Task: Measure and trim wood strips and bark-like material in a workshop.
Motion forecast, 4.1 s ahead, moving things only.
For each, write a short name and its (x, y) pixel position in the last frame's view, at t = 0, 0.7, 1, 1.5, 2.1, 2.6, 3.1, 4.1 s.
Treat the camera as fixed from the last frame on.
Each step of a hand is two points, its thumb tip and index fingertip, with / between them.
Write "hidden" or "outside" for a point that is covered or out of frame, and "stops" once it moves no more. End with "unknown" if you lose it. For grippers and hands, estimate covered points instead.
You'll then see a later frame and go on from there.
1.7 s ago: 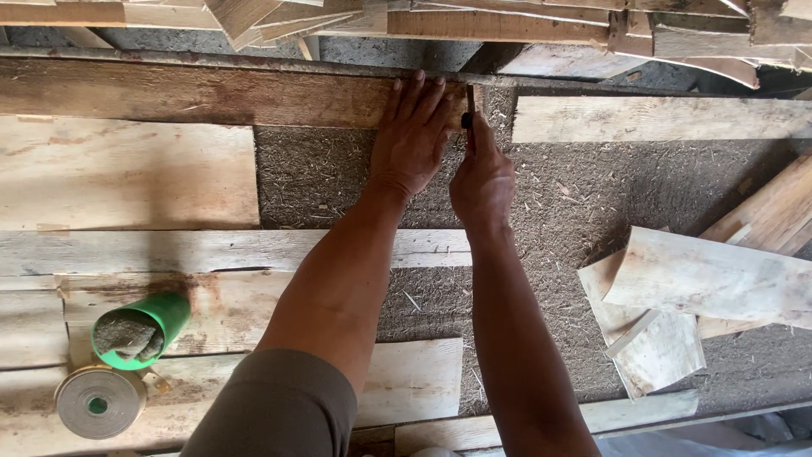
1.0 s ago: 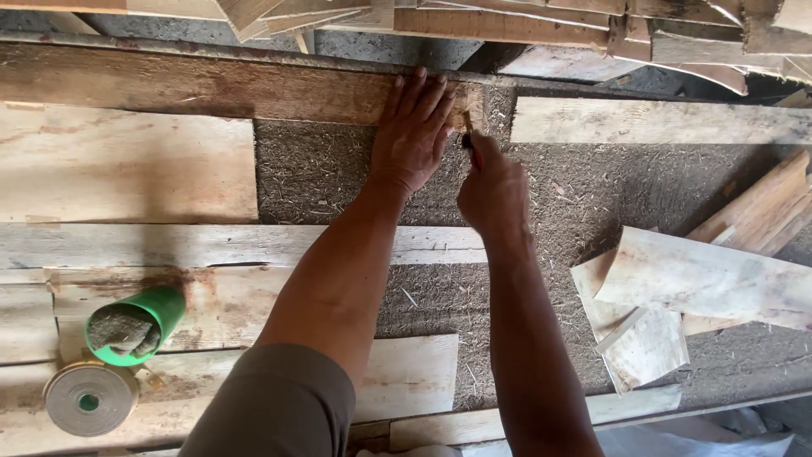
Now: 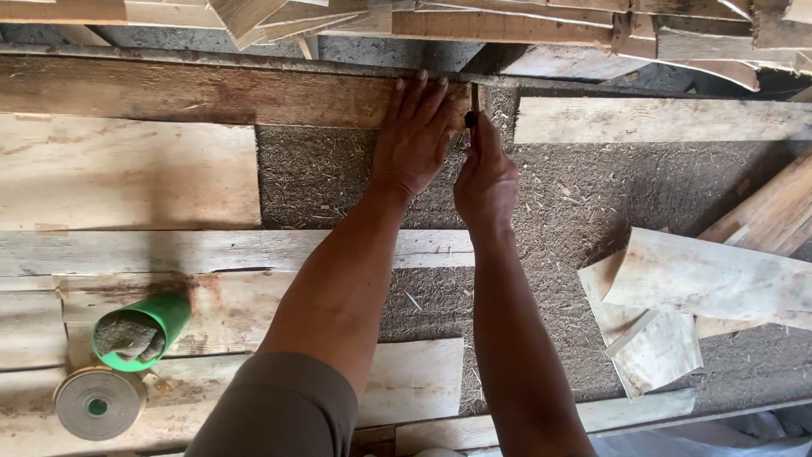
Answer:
red utility knife: (473, 126) (475, 125) (475, 141) (471, 181) (470, 130) (473, 123) (473, 150) (562, 205)
left hand: (453, 129)/(454, 93) (456, 124)/(453, 84) (455, 128)/(454, 93) (452, 132)/(455, 98) (452, 133)/(453, 96) (453, 128)/(453, 88) (447, 133)/(452, 95) (453, 132)/(441, 83)
right hand: (481, 140)/(481, 116) (483, 138)/(474, 116) (482, 154)/(471, 133) (480, 190)/(473, 172) (480, 143)/(478, 120) (481, 138)/(474, 112) (480, 154)/(470, 132) (508, 173)/(510, 169)

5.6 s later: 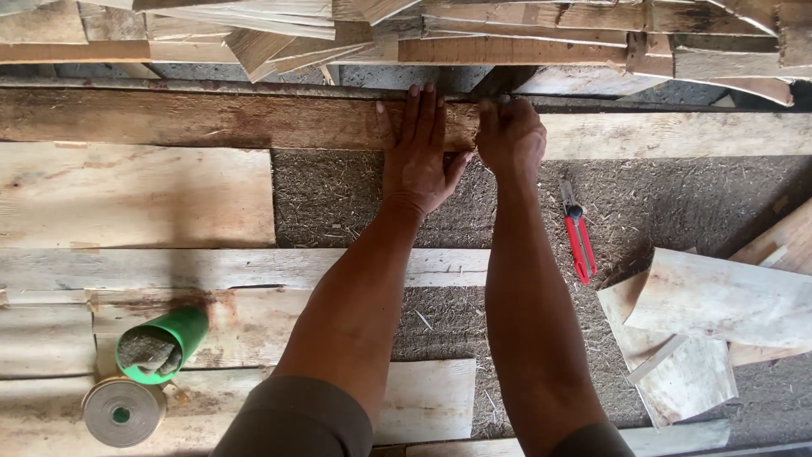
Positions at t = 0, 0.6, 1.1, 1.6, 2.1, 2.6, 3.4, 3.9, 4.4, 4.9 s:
long pale wood veneer strip: (675, 135) (675, 135) (675, 135) (675, 135) (675, 135) (675, 135) (622, 137) (624, 137) (648, 140) (645, 142)
small wood veneer offcut: hidden hidden (478, 126) (503, 169) (529, 215) (557, 263) stops
left hand: (474, 151)/(438, 97) (470, 153)/(437, 97) (462, 152)/(433, 94) (469, 162)/(436, 104) (469, 159)/(435, 102) (465, 159)/(450, 108) (463, 163)/(469, 120) (473, 179)/(472, 129) stops
right hand: (488, 107)/(497, 120) (483, 103)/(493, 110) (476, 109)/(492, 106) (499, 120)/(494, 137) (524, 203)/(520, 216) (570, 180)/(582, 136) (524, 164)/(526, 119) (523, 150)/(510, 127) (523, 159)/(584, 109) (517, 164)/(575, 113)

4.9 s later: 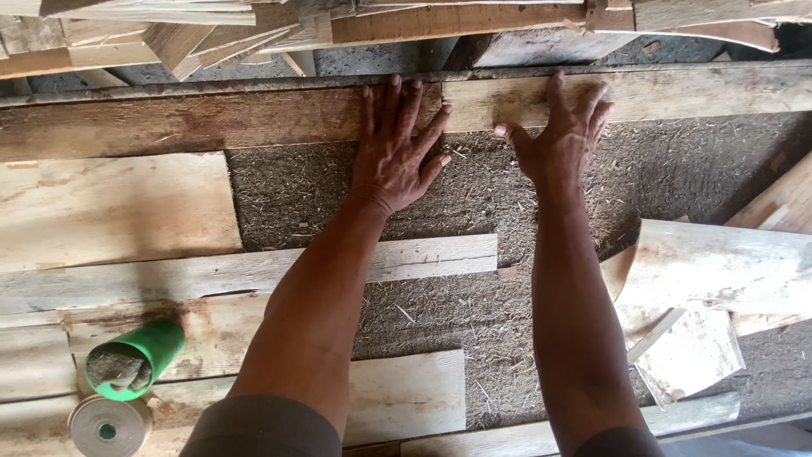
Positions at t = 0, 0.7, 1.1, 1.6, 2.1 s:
long pale wood veneer strip: (627, 94) (636, 134) stops
left hand: (451, 156)/(447, 99) (446, 148)/(450, 101) (439, 146)/(443, 100) (429, 136)/(420, 91) (427, 131)/(418, 85)
right hand: (503, 131)/(561, 68) (573, 136)/(580, 99) (564, 238)/(556, 217) (556, 245)/(538, 223) (494, 271)/(508, 253)

